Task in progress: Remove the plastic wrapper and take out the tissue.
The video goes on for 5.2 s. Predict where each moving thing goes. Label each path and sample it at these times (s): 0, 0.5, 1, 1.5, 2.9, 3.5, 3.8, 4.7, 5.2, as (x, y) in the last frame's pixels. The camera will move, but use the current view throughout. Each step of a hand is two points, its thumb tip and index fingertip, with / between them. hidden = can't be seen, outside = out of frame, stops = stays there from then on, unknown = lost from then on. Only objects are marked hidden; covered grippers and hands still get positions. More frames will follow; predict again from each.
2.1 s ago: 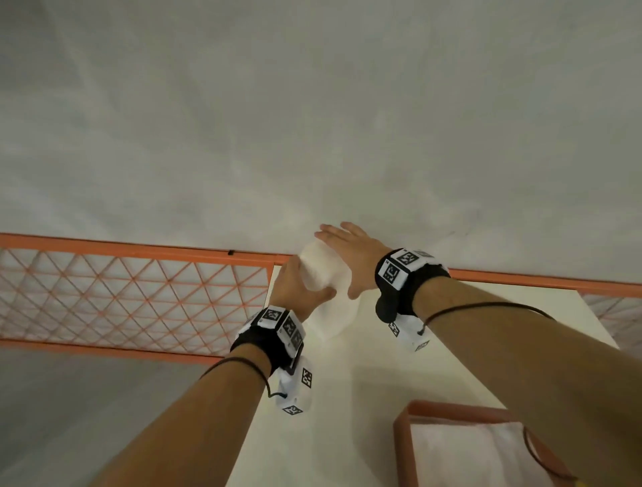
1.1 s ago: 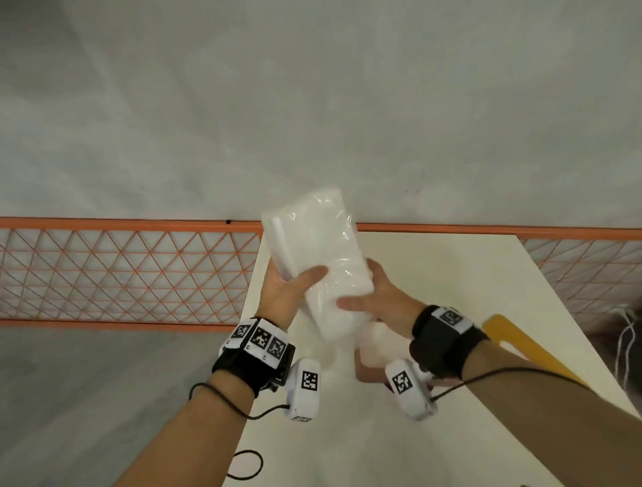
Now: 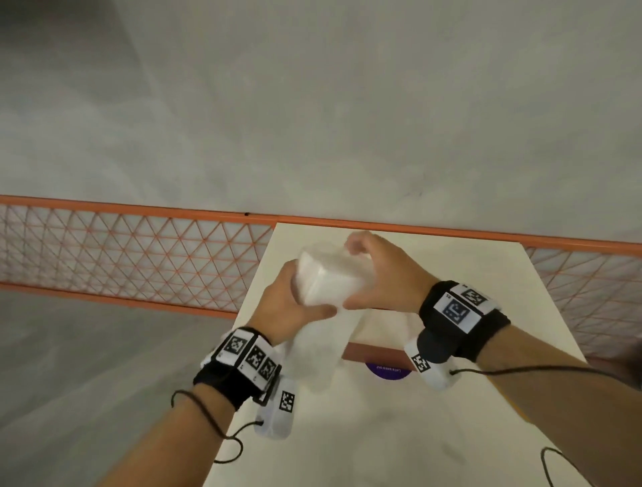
clear plastic tissue wrapper: (324, 311) (294, 334) (291, 338) (292, 344) (287, 356) stops
white tissue stack: (326, 306) (296, 327) (291, 338) (292, 346) (290, 350) (294, 350) (292, 352) (288, 349) (293, 352)
left hand: (337, 311)/(311, 263) (304, 327)/(297, 296) (301, 326)/(272, 302) (288, 309)/(278, 331) (267, 355)/(278, 328) (277, 358)/(286, 323) (277, 374)/(287, 321) (284, 367)/(272, 354) (282, 362)/(280, 354)
right hand: (345, 304)/(344, 248) (314, 334)/(300, 303) (323, 334)/(322, 338) (310, 322)/(302, 325) (303, 345)/(291, 320) (308, 360)/(298, 324) (306, 362)/(288, 335) (293, 338)/(290, 330) (306, 350)/(294, 333)

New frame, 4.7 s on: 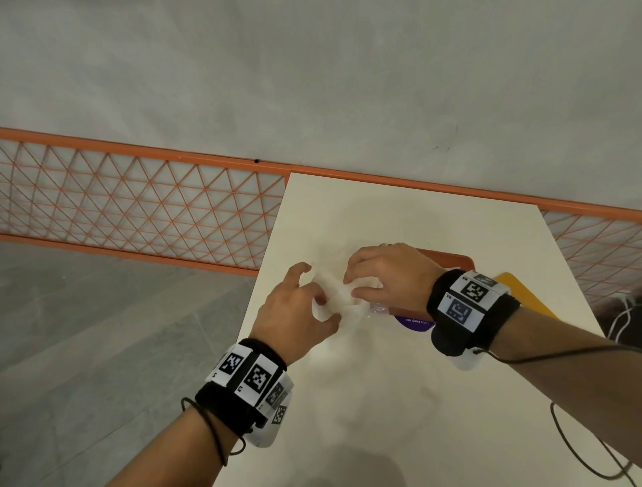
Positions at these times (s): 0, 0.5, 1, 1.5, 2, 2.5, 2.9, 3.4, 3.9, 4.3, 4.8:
clear plastic tissue wrapper: (339, 309) (349, 317) (367, 310) (360, 309) (358, 310) (356, 308) (357, 307) (353, 309) (356, 306) (354, 307) (351, 317)
white tissue stack: (341, 301) (348, 304) (356, 300) (352, 302) (350, 304) (349, 301) (351, 300) (356, 297) stops
left hand: (341, 318)/(324, 305) (340, 313)/(337, 306) (332, 287)/(343, 280) (316, 287)/(346, 285) (320, 287)/(342, 280) (321, 285)/(335, 273) (324, 283)/(340, 273) (328, 310)/(344, 273) (340, 303)/(347, 289) (339, 300)/(356, 281) (331, 312)/(344, 277)
right hand: (352, 290)/(344, 282) (366, 302)/(350, 286) (378, 291)/(368, 274) (375, 296)/(365, 281) (371, 305)/(362, 290) (371, 304)/(361, 279) (372, 290)/(361, 274) (381, 286)/(372, 275) (377, 292)/(367, 261) (375, 296)/(365, 254) (376, 295)/(366, 271)

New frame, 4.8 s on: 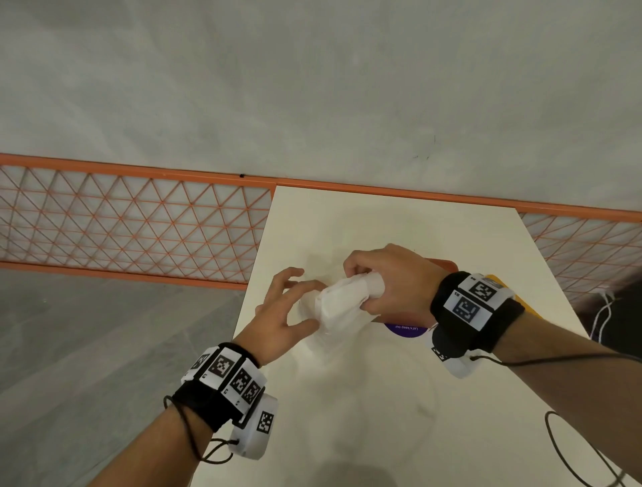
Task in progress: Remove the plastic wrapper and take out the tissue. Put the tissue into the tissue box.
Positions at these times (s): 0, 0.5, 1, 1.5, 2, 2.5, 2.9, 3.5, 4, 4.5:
clear plastic tissue wrapper: (329, 331) (331, 339) (331, 345) (334, 340) (314, 331) (305, 322) (309, 313) (345, 257) stops
white tissue stack: (344, 306) (340, 302) (340, 307) (338, 303) (342, 263) (362, 212) (396, 221) (409, 242) (433, 252) (424, 241)
left hand: (319, 324)/(331, 289) (336, 313)/(335, 290) (332, 302)/(337, 294) (338, 327)/(326, 279) (325, 313)/(315, 277) (307, 283)/(305, 270) (303, 265)/(300, 261) (316, 235)/(302, 224) (376, 251)/(357, 244) (368, 217)/(384, 236)
right hand: (362, 305)/(351, 282) (348, 304)/(340, 276) (347, 307)/(332, 281) (344, 299)/(327, 282) (355, 236)/(338, 212) (405, 190)/(401, 167) (434, 210)/(434, 195) (442, 233)/(440, 224) (474, 244)/(466, 237) (473, 229)/(456, 225)

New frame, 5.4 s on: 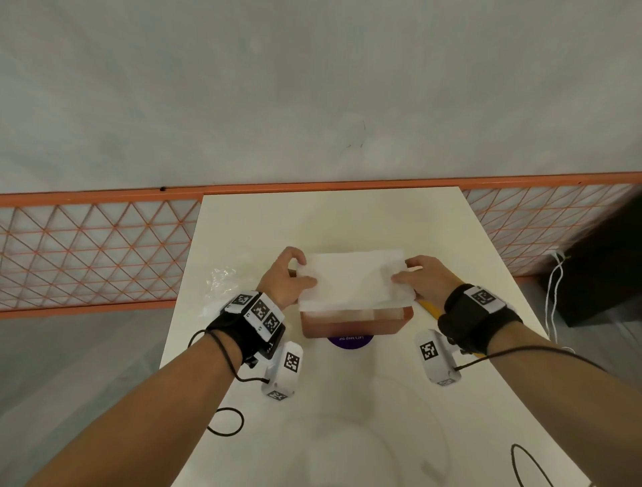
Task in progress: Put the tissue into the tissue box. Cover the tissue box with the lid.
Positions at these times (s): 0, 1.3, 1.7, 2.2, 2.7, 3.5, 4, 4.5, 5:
white tissue stack: (354, 279) (353, 294) stops
yellow slotted lid: (436, 313) (436, 313) (436, 313) (436, 313) (436, 313) (436, 313) (436, 313) (460, 306) (453, 306)
left hand: (315, 282)/(310, 264) (319, 300)/(320, 286) (318, 309)/(330, 290) (340, 317)/(338, 289) (324, 325)/(339, 303) (328, 327)/(338, 310) (423, 337)/(433, 333) (452, 305)/(440, 283) (434, 294)/(413, 274)
right hand: (393, 276)/(398, 267) (391, 291)/(388, 276) (377, 303)/(366, 277) (377, 300)/(365, 277) (367, 295)/(359, 282) (378, 299)/(359, 291) (442, 329)/(435, 312) (474, 349)/(510, 303) (475, 353)/(496, 298)

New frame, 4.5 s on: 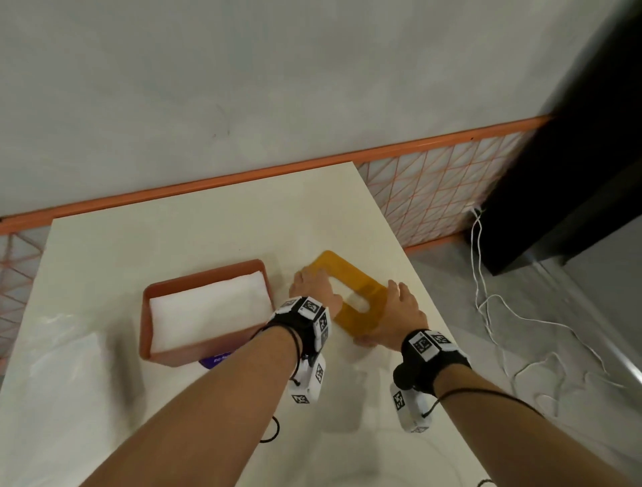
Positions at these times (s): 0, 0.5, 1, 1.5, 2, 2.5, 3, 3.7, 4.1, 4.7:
yellow slotted lid: (347, 293) (344, 293) (362, 260) (243, 258) (206, 299) (209, 302) (208, 306) stops
left hand: (332, 297)/(323, 274) (320, 287)/(300, 268) (307, 257)/(303, 248) (177, 271)/(179, 266) (141, 323)/(144, 319) (151, 328)/(152, 315) (147, 335)/(150, 322) (145, 320)/(150, 296) (145, 316)/(148, 285) (151, 307)/(157, 288)
right hand: (355, 340)/(393, 281) (358, 344)/(379, 279) (391, 307)/(419, 245) (296, 254)/(303, 228) (260, 287)/(269, 274) (261, 290)/(270, 277) (256, 293)/(268, 282) (258, 282)/(264, 270) (261, 280)/(263, 262) (251, 279)/(258, 261)

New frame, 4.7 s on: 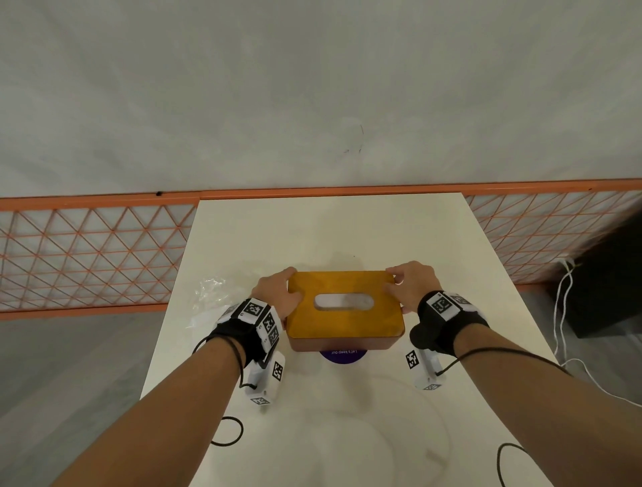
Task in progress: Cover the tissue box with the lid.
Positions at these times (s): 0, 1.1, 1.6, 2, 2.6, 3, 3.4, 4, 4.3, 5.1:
left hand: (300, 291)/(301, 276) (292, 304)/(290, 288) (289, 300)/(289, 288) (308, 324)/(290, 294) (310, 358)/(289, 282) (310, 360)/(301, 287) (308, 359)/(297, 283) (301, 355)/(291, 279) (323, 354)/(303, 281) (331, 327)/(314, 277)
right hand: (385, 285)/(387, 271) (386, 279)/(393, 278) (386, 286)/(393, 282) (393, 303)/(398, 287) (398, 346)/(394, 288) (397, 347)/(395, 288) (380, 340)/(393, 288) (372, 340)/(387, 292) (356, 346)/(378, 278) (367, 323)/(385, 277)

